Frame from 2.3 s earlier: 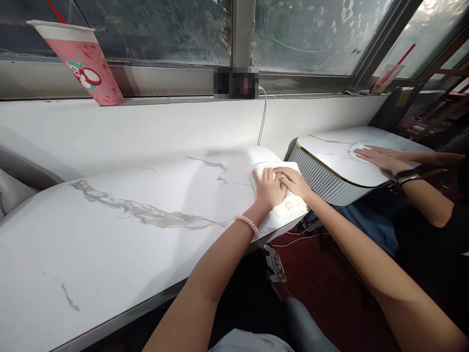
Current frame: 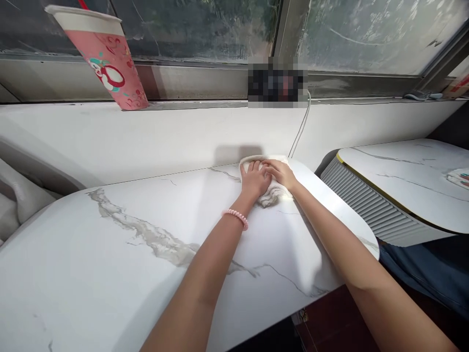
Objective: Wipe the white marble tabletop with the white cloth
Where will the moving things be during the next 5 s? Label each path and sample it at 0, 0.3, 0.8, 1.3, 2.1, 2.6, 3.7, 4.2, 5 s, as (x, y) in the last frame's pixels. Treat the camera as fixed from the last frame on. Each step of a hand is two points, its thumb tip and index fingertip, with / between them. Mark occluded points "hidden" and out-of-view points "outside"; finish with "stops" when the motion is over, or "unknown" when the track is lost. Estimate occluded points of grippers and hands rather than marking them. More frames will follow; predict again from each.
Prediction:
white cloth: (266, 180) (278, 202) (280, 275) (254, 235) (229, 182) (230, 182) (223, 284) (229, 277) (204, 271)
left hand: (269, 171)/(267, 165) (281, 195)/(277, 183) (292, 268)/(276, 237) (261, 218)/(254, 205) (228, 168)/(228, 163) (228, 170)/(230, 166) (223, 263)/(225, 241) (226, 261)/(226, 238) (203, 260)/(205, 227)
right hand: (266, 167)/(260, 165) (277, 191)/(268, 183) (278, 252)/(266, 241) (256, 208)/(245, 210) (227, 160)/(221, 166) (230, 167)/(222, 167) (227, 265)/(207, 254) unknown

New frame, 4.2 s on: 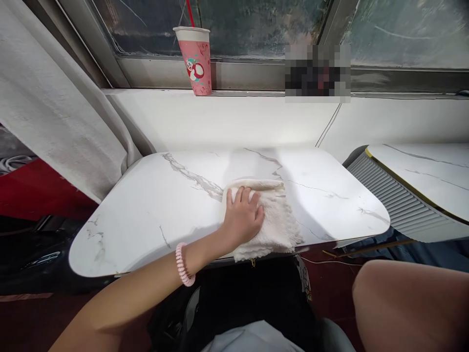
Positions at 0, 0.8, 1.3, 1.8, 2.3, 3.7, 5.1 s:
white cloth: (260, 218) (242, 211) (227, 163) (228, 159) (222, 180) (199, 170) (155, 226)
left hand: (260, 205)/(258, 194) (243, 203)/(243, 184) (228, 155)/(230, 149) (227, 151)/(230, 146) (221, 173)/(225, 164) (196, 163)/(203, 157) (154, 210)/(160, 184)

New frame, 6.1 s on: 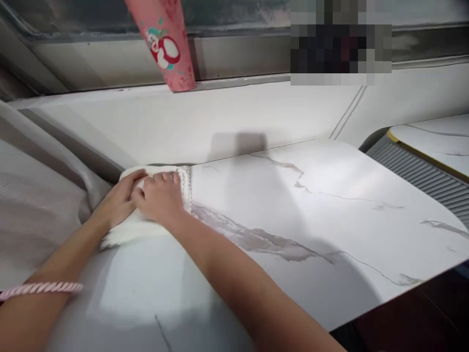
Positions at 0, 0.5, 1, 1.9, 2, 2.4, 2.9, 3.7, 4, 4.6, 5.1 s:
white cloth: (149, 202) (149, 196) (112, 289) (132, 213) (140, 202) (145, 192) (146, 242) (168, 223) (175, 191) (187, 209) (230, 317)
left hand: (142, 193)/(144, 172) (139, 185)/(147, 172) (95, 274)/(113, 240) (127, 203)/(131, 189) (133, 193)/(137, 181) (138, 186)/(143, 174) (140, 231)/(150, 208) unknown
right hand: (136, 189)/(145, 184) (129, 187)/(140, 183) (76, 300)/(103, 254) (112, 208)/(119, 197) (120, 196)/(125, 187) (125, 188)/(133, 179) (129, 244)/(139, 219) (157, 215)/(159, 205) (168, 181)/(165, 178) (180, 208)/(176, 196) (225, 325)/(209, 283)

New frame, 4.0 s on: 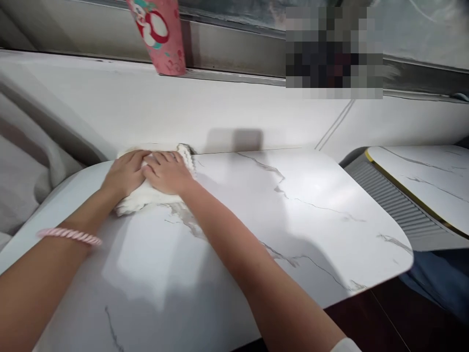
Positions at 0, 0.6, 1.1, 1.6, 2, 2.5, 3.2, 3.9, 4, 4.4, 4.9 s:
white cloth: (152, 179) (162, 200) (185, 311) (185, 270) (202, 192) (204, 173) (228, 234) (256, 265) (252, 244) (248, 180) (246, 166)
left hand: (147, 166)/(150, 155) (154, 192)/(160, 175) (174, 288)/(175, 247) (186, 248)/(188, 221) (194, 181)/(197, 167) (198, 161)/(199, 152) (221, 219)/(218, 201) (252, 245)/(246, 220) (251, 227)/(247, 205) (242, 171)/(244, 162) (243, 156)/(244, 151)
right hand: (145, 168)/(143, 164) (153, 197)/(151, 185) (176, 320)/(168, 276) (187, 264)/(179, 239) (198, 183)/(189, 177) (202, 161)/(194, 158) (228, 224)/(216, 212) (261, 263)/(243, 243) (258, 237)/(243, 222) (245, 172)/(238, 168) (246, 156)/(239, 154)

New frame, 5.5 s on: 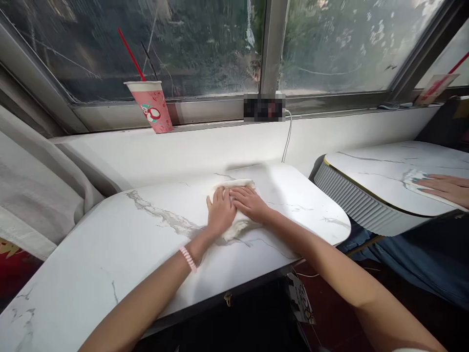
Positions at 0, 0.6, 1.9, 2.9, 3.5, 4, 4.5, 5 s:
white cloth: (235, 208) (267, 243) (249, 178) (262, 199) (291, 223) (280, 186) (277, 171) (299, 190)
left hand: (232, 199)/(230, 190) (257, 234)/(258, 212) (252, 171)/(248, 163) (264, 192)/(256, 180) (295, 217)/(284, 198) (283, 179)/(275, 169) (280, 165)/(274, 159) (302, 186)/(291, 174)
right hand: (234, 200)/(228, 194) (261, 241)/(252, 224) (250, 169)/(246, 165) (262, 191)/(255, 185) (291, 213)/(280, 201) (280, 176)/(273, 173) (279, 164)/(273, 159) (299, 183)/(291, 176)

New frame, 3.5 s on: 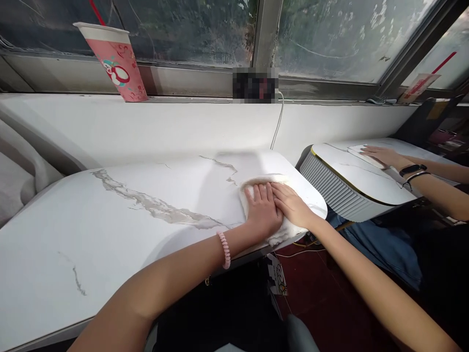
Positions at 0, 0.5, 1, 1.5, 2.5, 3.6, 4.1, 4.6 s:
white cloth: (272, 209) (265, 173) (263, 159) (283, 178) (278, 186) (258, 165) (273, 203) (269, 219)
left hand: (277, 203)/(267, 184) (269, 166)/(261, 156) (267, 152)/(261, 145) (286, 174)/(277, 162) (282, 183)/(274, 170) (262, 162)/(255, 153) (276, 197)/(267, 180) (280, 218)/(269, 199)
right hand: (273, 199)/(264, 188) (266, 163)/(259, 160) (266, 151)/(261, 146) (284, 171)/(276, 164) (280, 179)/(273, 173) (261, 160)/(255, 155) (272, 192)/(266, 182) (275, 203)/(266, 198)

